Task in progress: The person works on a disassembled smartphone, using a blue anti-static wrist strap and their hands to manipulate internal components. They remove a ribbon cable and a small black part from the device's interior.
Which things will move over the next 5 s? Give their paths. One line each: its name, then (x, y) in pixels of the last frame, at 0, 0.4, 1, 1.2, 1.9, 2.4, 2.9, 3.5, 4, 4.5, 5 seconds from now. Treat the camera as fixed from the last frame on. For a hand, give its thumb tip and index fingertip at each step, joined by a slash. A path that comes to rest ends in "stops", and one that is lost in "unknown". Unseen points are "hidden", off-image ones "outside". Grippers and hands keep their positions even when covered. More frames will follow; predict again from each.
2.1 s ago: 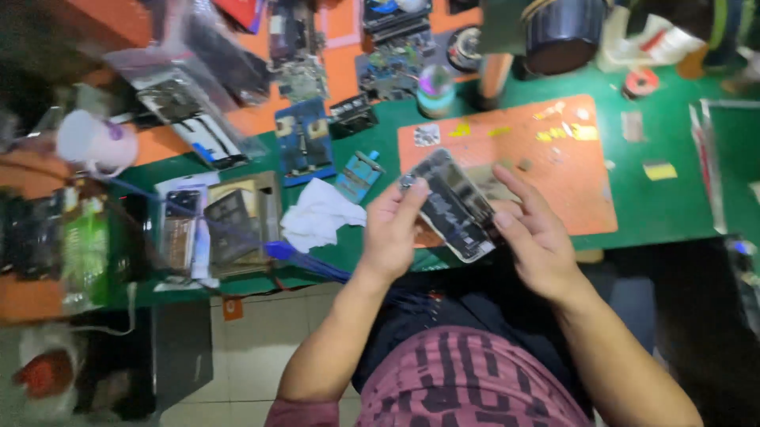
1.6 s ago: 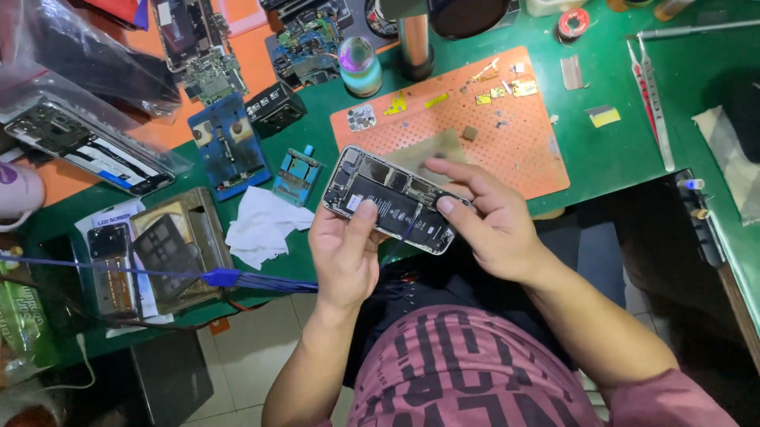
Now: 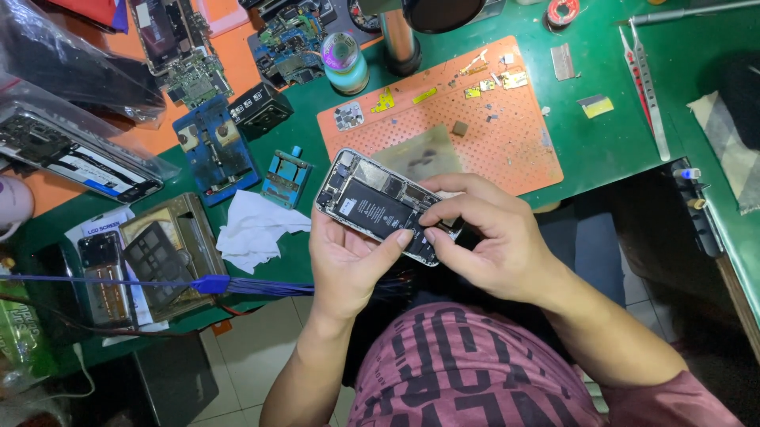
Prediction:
opened smartphone with exposed battery: (382, 208) (387, 212) (387, 215) (388, 217) (391, 220) (395, 222) (390, 223) (391, 225) (387, 225) (387, 226) (380, 240)
blue multi-lead cable bundle: (216, 285) (215, 284) (213, 286) (209, 287) (204, 291) (205, 291) (201, 292) (201, 292) (197, 296) (192, 302) (190, 306)
left hand: (408, 235)/(359, 185) (412, 238)/(362, 186) (410, 239)/(361, 186) (412, 240)/(363, 191) (415, 246)/(367, 195) (421, 253)/(371, 198) (407, 243)/(364, 197) (411, 249)/(368, 198) (379, 231)/(359, 197) (368, 208)/(365, 183) (376, 210)/(378, 180)
right hand: (425, 228)/(421, 221) (429, 230)/(423, 230) (433, 237)/(424, 224) (444, 223)/(431, 186) (433, 223)/(416, 196) (434, 229)/(422, 199) (431, 233)/(417, 198) (429, 235)/(417, 203) (427, 236)/(417, 209) (423, 235)/(414, 210) (414, 254)/(408, 198)

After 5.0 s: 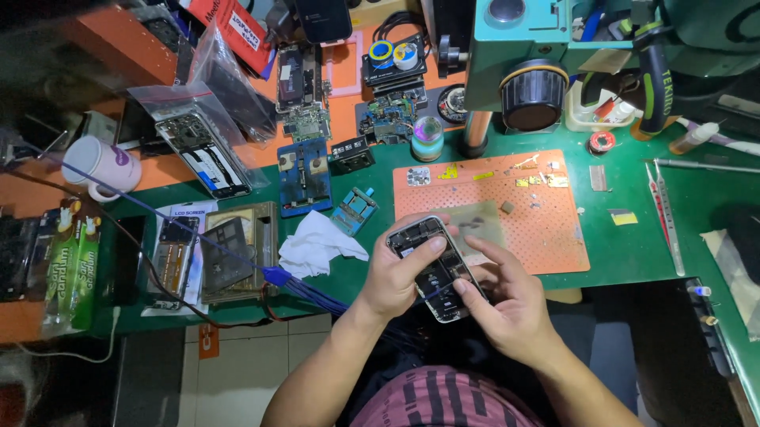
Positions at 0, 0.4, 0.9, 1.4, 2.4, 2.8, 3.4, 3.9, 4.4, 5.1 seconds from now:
opened smartphone with exposed battery: (437, 267) (444, 255) (449, 254) (450, 249) (455, 226) (461, 228) (456, 226) stops
left hand: (442, 241)/(446, 221) (455, 223)/(456, 217) (458, 222)/(461, 205) (460, 214)/(463, 197) (445, 257)/(431, 225) (448, 256)/(435, 226) (445, 255)/(432, 224) (453, 251)/(431, 215) (455, 255)/(432, 220) (454, 255)/(432, 222)
right hand: (461, 286)/(467, 239) (463, 269)/(465, 221) (468, 266)/(469, 216) (468, 260)/(470, 211) (483, 250)/(483, 211) (470, 254)/(475, 219) (476, 253)/(473, 218) (469, 260)/(468, 221) stops

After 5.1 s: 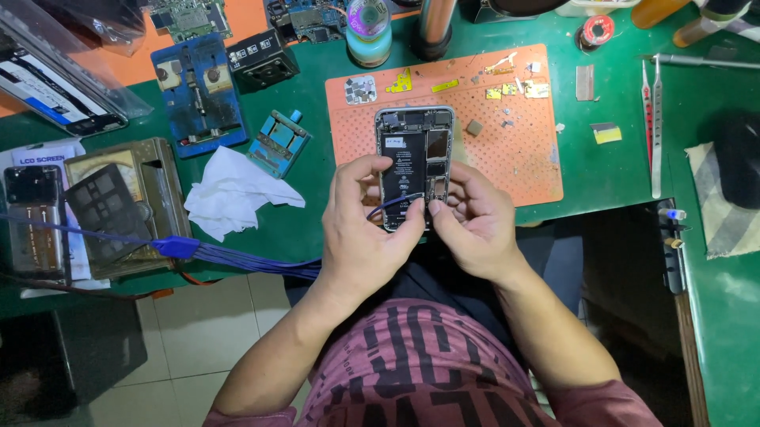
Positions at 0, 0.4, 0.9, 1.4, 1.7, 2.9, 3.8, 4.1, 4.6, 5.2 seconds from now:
opened smartphone with exposed battery: (414, 171) (413, 172) (417, 174) (410, 180) (401, 182) (406, 194) (409, 198) stops
left hand: (415, 203)/(384, 162) (415, 204)/(384, 163) (418, 208)/(386, 169) (396, 193)/(360, 165) (379, 161)/(381, 142) (377, 154)/(389, 149) (382, 159)/(394, 153) (385, 160)/(395, 159) (386, 162)/(398, 159) (387, 162)/(395, 166)
right hand: (433, 202)/(432, 160) (432, 202)/(430, 162) (433, 200)/(432, 163) (430, 204)/(428, 170) (427, 209)/(442, 145) (427, 213)/(434, 150) (429, 214)/(439, 156) stops

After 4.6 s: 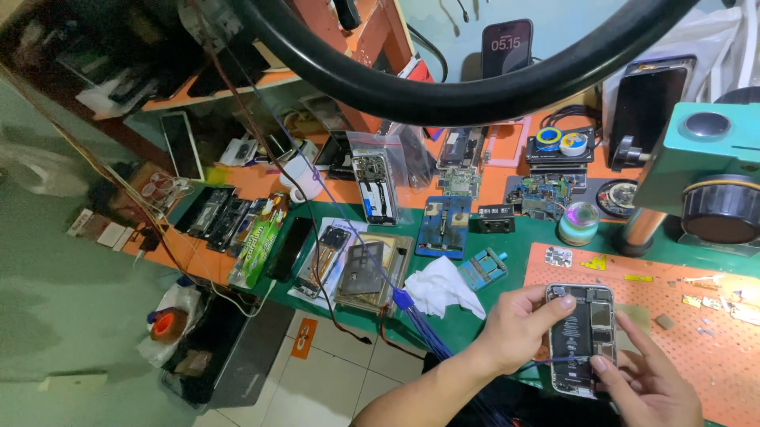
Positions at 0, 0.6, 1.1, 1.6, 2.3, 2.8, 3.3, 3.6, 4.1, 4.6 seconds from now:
opened smartphone with exposed battery: (583, 340) (580, 342) (572, 329) (569, 317) (577, 313) (571, 320) (573, 319) stops
blue multi-lead cable bundle: (404, 301) (404, 300) (407, 298) (425, 292) (427, 289) (423, 289) (414, 291) (392, 305) (313, 296) hidden
left hand: (570, 299)/(578, 303) (569, 300)/(574, 307) (568, 316)/(564, 299) (563, 319)/(553, 291) (570, 330)/(563, 299) (561, 326)/(554, 294) (496, 376)/(515, 364) (467, 390)/(466, 367) (386, 377)/(370, 361) unknown
right hand: (595, 364)/(618, 315) (599, 365)/(618, 320) (601, 355)/(620, 309) (671, 381)/(671, 329) (633, 377)/(635, 322) (602, 357)/(619, 314) (604, 355)/(603, 320) (610, 347)/(607, 312) (609, 352)/(608, 320) (616, 351)/(613, 314)

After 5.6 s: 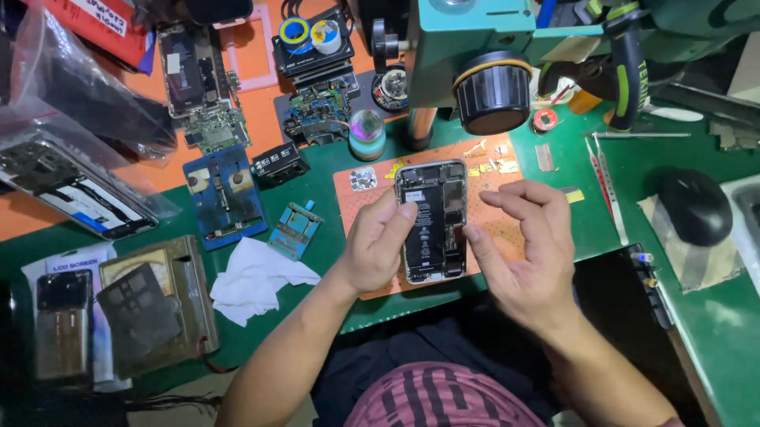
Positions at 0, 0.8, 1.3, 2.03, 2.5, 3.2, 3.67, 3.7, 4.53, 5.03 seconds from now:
opened smartphone with exposed battery: (432, 223) (451, 256) (475, 249) (463, 242) (467, 236) (450, 233) (424, 210) (424, 210) (422, 207) (631, 325)
left hand: (408, 198)/(438, 191) (438, 241)/(450, 224) (470, 235)/(490, 175) (456, 232)/(467, 189) (461, 233)/(463, 182) (438, 217)/(445, 170) (413, 198)/(413, 145) (413, 197)/(412, 145) (433, 236)/(395, 161) (413, 269)/(421, 203)
right hand: (465, 228)/(484, 196) (449, 227)/(449, 218) (483, 210)/(482, 205) (468, 210)/(469, 195) (472, 204)/(478, 203) (490, 195)/(508, 180) (488, 217)/(498, 199) (488, 218)/(497, 200) (449, 263)/(464, 182) (641, 365)/(684, 303)

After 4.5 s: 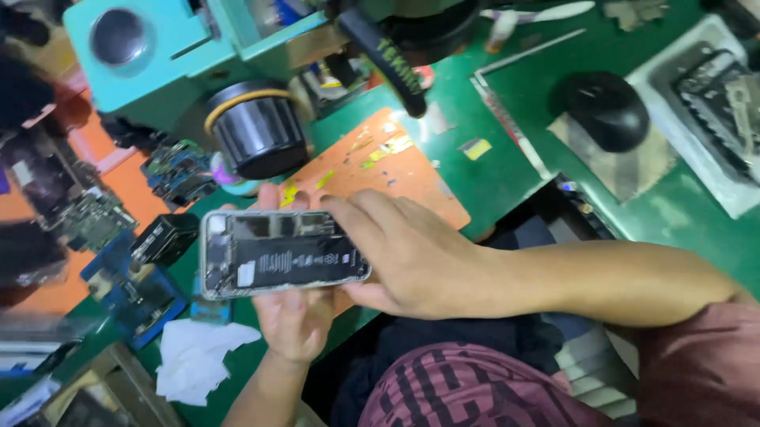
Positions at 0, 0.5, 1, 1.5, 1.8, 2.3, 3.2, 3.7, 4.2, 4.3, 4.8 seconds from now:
opened smartphone with exposed battery: (286, 251) (549, 285) outside outside outside outside outside outside outside outside outside
left hand: (294, 288)/(250, 206) (326, 299)/(298, 237) (512, 334)/(504, 334) outside outside outside outside outside outside outside outside
right hand: (345, 292)/(318, 208) (574, 320)/(597, 243) outside outside outside outside outside outside outside outside outside

